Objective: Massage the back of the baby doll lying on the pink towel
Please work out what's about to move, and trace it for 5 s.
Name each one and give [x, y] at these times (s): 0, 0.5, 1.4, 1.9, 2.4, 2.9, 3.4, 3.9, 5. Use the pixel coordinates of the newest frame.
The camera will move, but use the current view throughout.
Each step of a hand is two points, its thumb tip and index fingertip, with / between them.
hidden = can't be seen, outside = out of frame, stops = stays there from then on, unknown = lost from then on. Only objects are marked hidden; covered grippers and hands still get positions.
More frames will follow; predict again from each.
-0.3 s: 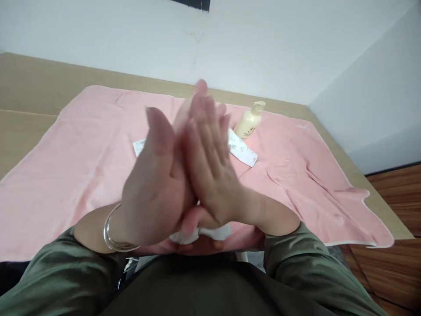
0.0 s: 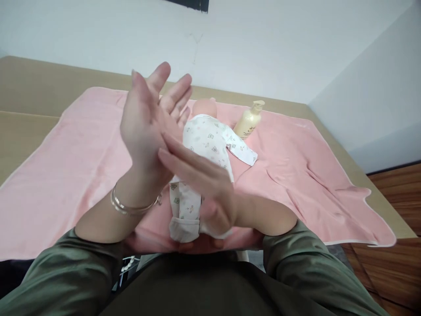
left hand: [121, 79]/[163, 66] [195, 120]/[199, 114] [190, 118]/[196, 117] [190, 120]/[197, 120] [204, 130]/[200, 121] [196, 123]/[196, 120] [198, 126]/[197, 128] [202, 130]/[196, 121] [197, 122]/[193, 125]
right hand: [179, 196]/[146, 151] [200, 128]/[194, 121] [195, 138]/[199, 123] [199, 135]/[199, 123] [206, 126]/[212, 115] [202, 137]/[202, 126] [204, 134]/[210, 123] [208, 122]/[213, 118] [204, 124]/[210, 118]

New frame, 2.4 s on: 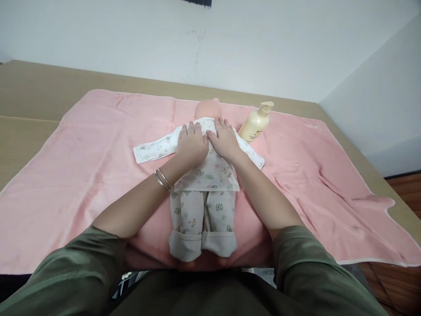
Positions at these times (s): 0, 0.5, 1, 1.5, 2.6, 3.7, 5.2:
left hand: [207, 134]/[203, 124] [198, 126]/[198, 123] [201, 130]/[199, 131] [204, 135]/[199, 124] [200, 126]/[196, 128] [199, 126]/[198, 127] [199, 123]/[201, 130]
right hand: [209, 130]/[216, 117] [205, 142]/[204, 130] [206, 139]/[213, 127] [211, 126]/[217, 120] [207, 128]/[213, 121] [207, 130]/[213, 123] [201, 144]/[203, 128]

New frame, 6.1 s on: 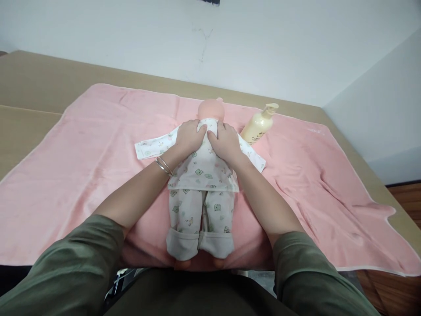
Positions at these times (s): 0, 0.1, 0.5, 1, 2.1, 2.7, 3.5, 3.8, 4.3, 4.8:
left hand: [203, 123]/[203, 128] [203, 124]/[203, 128] [205, 127]/[202, 127] [204, 126]/[200, 129] [206, 133]/[200, 133] [201, 125]/[196, 129] [202, 123]/[198, 126] [204, 138]/[200, 132] [200, 121]/[200, 128] [202, 127]/[204, 127]
right hand: [209, 129]/[217, 121] [209, 129]/[216, 122] [210, 129]/[216, 126] [204, 140]/[208, 126] [213, 129]/[217, 128] [210, 129]/[216, 124] [204, 140]/[211, 126] [212, 125]/[214, 124] [206, 138]/[208, 126] [208, 138]/[209, 126]

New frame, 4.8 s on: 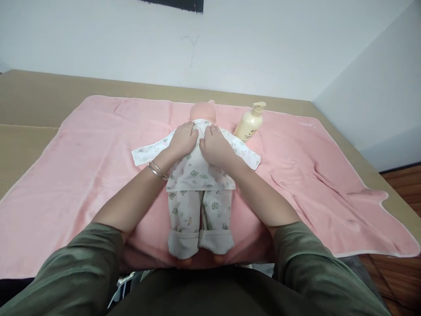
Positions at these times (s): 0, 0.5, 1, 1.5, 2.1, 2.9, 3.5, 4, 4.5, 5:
left hand: [195, 129]/[198, 129] [195, 128]/[197, 127] [195, 128]/[197, 128] [196, 134]/[197, 133] [200, 138]/[199, 134] [199, 137]/[195, 133] [193, 123]/[195, 130] [191, 119]/[194, 118] [195, 126]/[200, 126] [200, 129]/[203, 122]
right hand: [202, 140]/[202, 128] [201, 132]/[208, 120] [201, 132]/[206, 121] [201, 137]/[207, 124] [207, 129]/[213, 123] [203, 130]/[210, 121] [202, 130]/[199, 115] [197, 135]/[198, 118] [199, 137]/[196, 127] [251, 93]/[251, 78]

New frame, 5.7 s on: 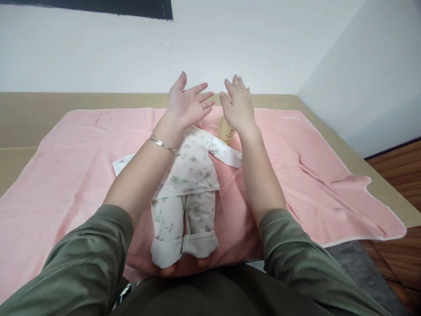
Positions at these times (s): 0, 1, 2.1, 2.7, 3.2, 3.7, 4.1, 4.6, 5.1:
left hand: [188, 65]/[211, 84] [149, 90]/[177, 100] [157, 95]/[183, 99] [146, 97]/[169, 84] [182, 109]/[198, 110] [169, 126]/[174, 125] [168, 132]/[175, 130] stops
right hand: [216, 89]/[219, 81] [212, 94]/[211, 109] [154, 123]/[155, 102] [157, 116]/[155, 90] [169, 104]/[161, 88] [177, 138]/[171, 123] [184, 134]/[188, 125] [178, 138]/[180, 123] [177, 140]/[174, 127]

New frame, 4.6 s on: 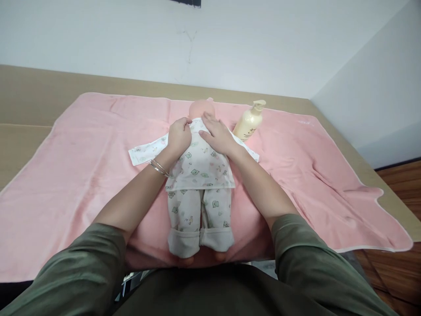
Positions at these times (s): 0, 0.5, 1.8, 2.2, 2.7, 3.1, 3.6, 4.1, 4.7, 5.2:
left hand: [185, 124]/[194, 123] [185, 125]/[192, 126] [198, 132]/[199, 129] [194, 125]/[195, 128] [195, 133]/[200, 132] [192, 123]/[193, 131] [195, 125]/[194, 128] [191, 121]/[193, 129] [199, 128]/[199, 128] [198, 131]/[193, 129]
right hand: [198, 132]/[199, 117] [197, 134]/[194, 121] [205, 127]/[209, 123] [198, 140]/[202, 125] [202, 130]/[207, 121] [201, 130]/[204, 121] [202, 125]/[207, 122] [200, 135]/[209, 123] [205, 126]/[211, 127] [205, 123]/[209, 126]

